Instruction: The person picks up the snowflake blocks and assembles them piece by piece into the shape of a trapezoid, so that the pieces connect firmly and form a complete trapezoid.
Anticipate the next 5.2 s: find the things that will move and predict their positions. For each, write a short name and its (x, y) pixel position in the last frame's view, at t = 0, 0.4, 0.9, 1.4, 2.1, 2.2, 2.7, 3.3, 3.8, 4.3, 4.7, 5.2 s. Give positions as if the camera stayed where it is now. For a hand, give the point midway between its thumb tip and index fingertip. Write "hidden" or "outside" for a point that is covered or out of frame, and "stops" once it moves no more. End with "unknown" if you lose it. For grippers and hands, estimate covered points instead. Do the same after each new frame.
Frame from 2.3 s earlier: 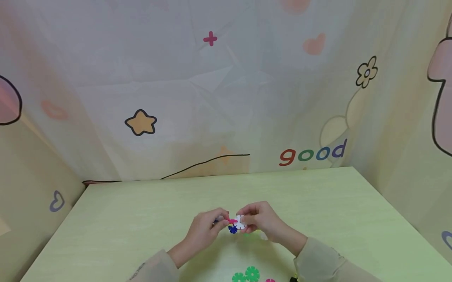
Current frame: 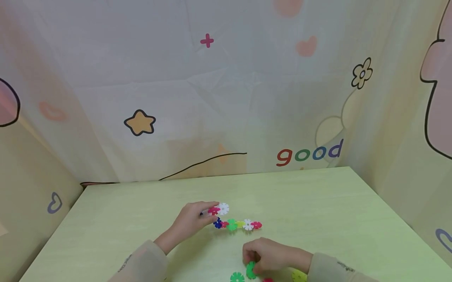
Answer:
multicolored snowflake block chain: (221, 224) (221, 225) (223, 226) (224, 229) (224, 233) (224, 233) (222, 236) (226, 238) (215, 231) stops
white snowflake block: (223, 208) (224, 210) (226, 212) (229, 213) (229, 215) (228, 215) (228, 217) (226, 219) (214, 213) stops
green snowflake block: (251, 270) (251, 249) (245, 215) (241, 211) (238, 214) (238, 214) (236, 216) (235, 215) (223, 209) stops
left hand: (221, 206) (222, 207) (224, 209) (227, 211) (230, 213) (230, 213) (230, 215) (232, 215) (222, 209) stops
right hand: (249, 258) (252, 239) (246, 208) (243, 204) (239, 207) (239, 207) (237, 209) (237, 207) (239, 239) (237, 266) (241, 273) (247, 278)

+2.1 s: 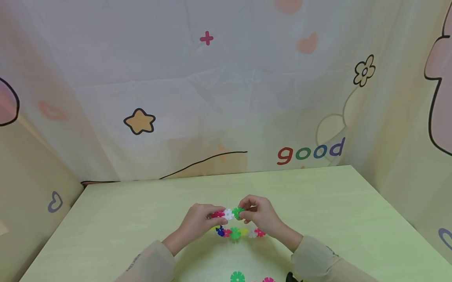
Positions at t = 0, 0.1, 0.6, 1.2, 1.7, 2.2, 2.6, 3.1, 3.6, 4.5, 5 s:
multicolored snowflake block chain: (224, 232) (224, 232) (222, 235) (226, 237) (215, 230) (213, 230) (214, 230) (214, 230) (214, 230) (217, 232) (219, 232)
white snowflake block: (229, 214) (228, 214) (229, 217) (226, 218) (214, 212) (213, 213) (214, 213) (214, 213) (214, 214) (218, 220) (221, 222)
green snowflake block: (239, 213) (238, 213) (236, 215) (235, 214) (223, 208) (221, 208) (221, 209) (222, 209) (222, 210) (227, 216) (230, 218)
pink snowflake block: hidden hidden hidden hidden hidden hidden hidden hidden (254, 278) (247, 218) (243, 216)
left hand: (230, 212) (231, 212) (230, 214) (232, 215) (222, 208) (221, 208) (221, 208) (221, 209) (222, 210) (225, 215) (227, 217)
right hand: (239, 206) (239, 206) (237, 208) (237, 206) (240, 239) (238, 265) (241, 272) (248, 277) (251, 271) (246, 210) (243, 208)

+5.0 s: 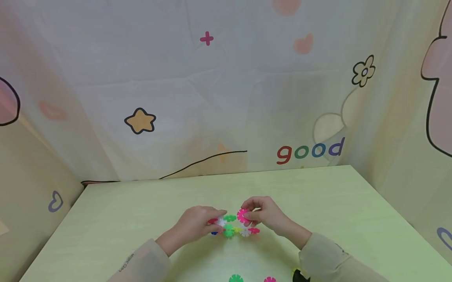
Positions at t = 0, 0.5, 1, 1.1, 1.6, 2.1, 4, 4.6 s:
multicolored snowflake block chain: (219, 231) (222, 230) (231, 233) (230, 233) (232, 231) (229, 230) stops
white snowflake block: (221, 222) (224, 224) (228, 228) (228, 228) (227, 226) (224, 226) stops
right hand: (243, 207) (242, 211) (244, 214) (243, 212) (242, 209) (257, 225) outside (256, 257)

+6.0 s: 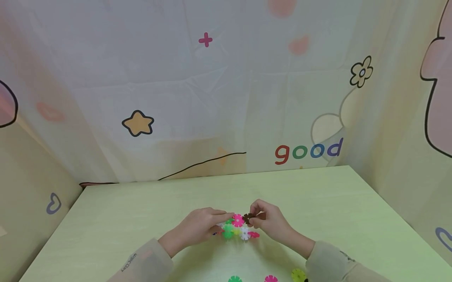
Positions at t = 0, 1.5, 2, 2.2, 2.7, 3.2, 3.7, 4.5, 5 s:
green snowflake block: (230, 223) (229, 221) (229, 223) (226, 222) (222, 221) stops
brown snowflake block: (249, 219) (246, 216) (247, 219) (243, 219) stops
yellow snowflake block: (298, 275) (298, 275) (298, 275) (298, 275) (298, 275) (298, 275) (297, 275) (288, 248) (271, 224)
left hand: (231, 218) (241, 215) (243, 218) (240, 216) stops
right hand: (251, 212) (248, 210) (252, 214) (259, 216) (280, 243) (290, 263) (294, 266) (287, 239) (270, 216)

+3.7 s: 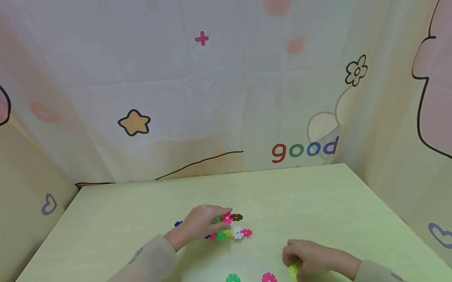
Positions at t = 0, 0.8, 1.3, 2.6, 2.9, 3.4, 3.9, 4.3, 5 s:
multicolored snowflake block chain: (215, 235) (215, 235) (217, 235) (224, 236) (224, 238) (226, 236) (216, 234) (206, 231) (204, 232)
green snowflake block: (218, 220) (218, 220) (219, 221) hidden hidden hidden (214, 220) (205, 215) (203, 217)
pink snowflake block: (227, 218) (228, 219) (229, 220) (233, 222) (232, 224) (231, 223) (222, 218) (214, 211) (213, 213)
brown snowflake block: (237, 217) (237, 218) (238, 219) (242, 222) (241, 223) (240, 219) (231, 213) (221, 207) (220, 210)
yellow snowflake block: (295, 271) (285, 245) (269, 222) (251, 222) (250, 223) (248, 218) (241, 211) (230, 206) (229, 209)
left hand: (233, 214) (234, 214) (234, 215) (238, 219) (237, 220) (242, 217) (234, 210) (224, 206) (223, 208)
right hand: (292, 263) (284, 237) (267, 214) (250, 213) (248, 213) (249, 207) (257, 210) (262, 232) (262, 265)

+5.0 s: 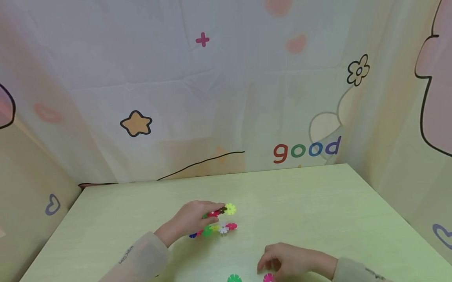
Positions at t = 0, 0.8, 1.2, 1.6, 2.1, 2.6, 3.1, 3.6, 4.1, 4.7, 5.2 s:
multicolored snowflake block chain: (206, 232) (205, 232) (206, 233) (208, 234) (209, 236) (209, 237) (211, 239) (212, 244) (220, 244) (228, 242) (225, 246)
green snowflake block: (205, 217) (205, 217) (206, 218) (208, 219) (211, 220) (211, 221) (213, 222) (213, 224) (219, 220) (221, 224) (223, 228)
pink snowflake block: (214, 214) (214, 215) (215, 216) (218, 217) (220, 219) (221, 219) (223, 220) (223, 221) (226, 217) (227, 215) (219, 214)
brown snowflake block: (222, 210) (223, 212) (223, 213) (227, 214) (229, 216) (230, 216) (231, 218) (231, 218) (233, 211) (233, 209) (229, 208)
yellow snowflake block: (230, 209) (231, 211) (232, 212) (236, 213) (238, 216) (238, 216) (240, 218) (240, 217) (241, 206) (239, 204) (236, 203)
pink snowflake block: (269, 277) (269, 275) (270, 266) (265, 237) (253, 216) (251, 215) (250, 217) (248, 215) (248, 201) (245, 197) (241, 196)
left hand: (224, 208) (224, 210) (226, 211) (229, 212) (231, 213) (231, 213) (233, 214) (233, 215) (239, 207) (243, 201) (243, 195)
right hand: (263, 265) (264, 267) (267, 257) (263, 229) (252, 209) (251, 209) (250, 210) (248, 209) (248, 195) (245, 192) (245, 191)

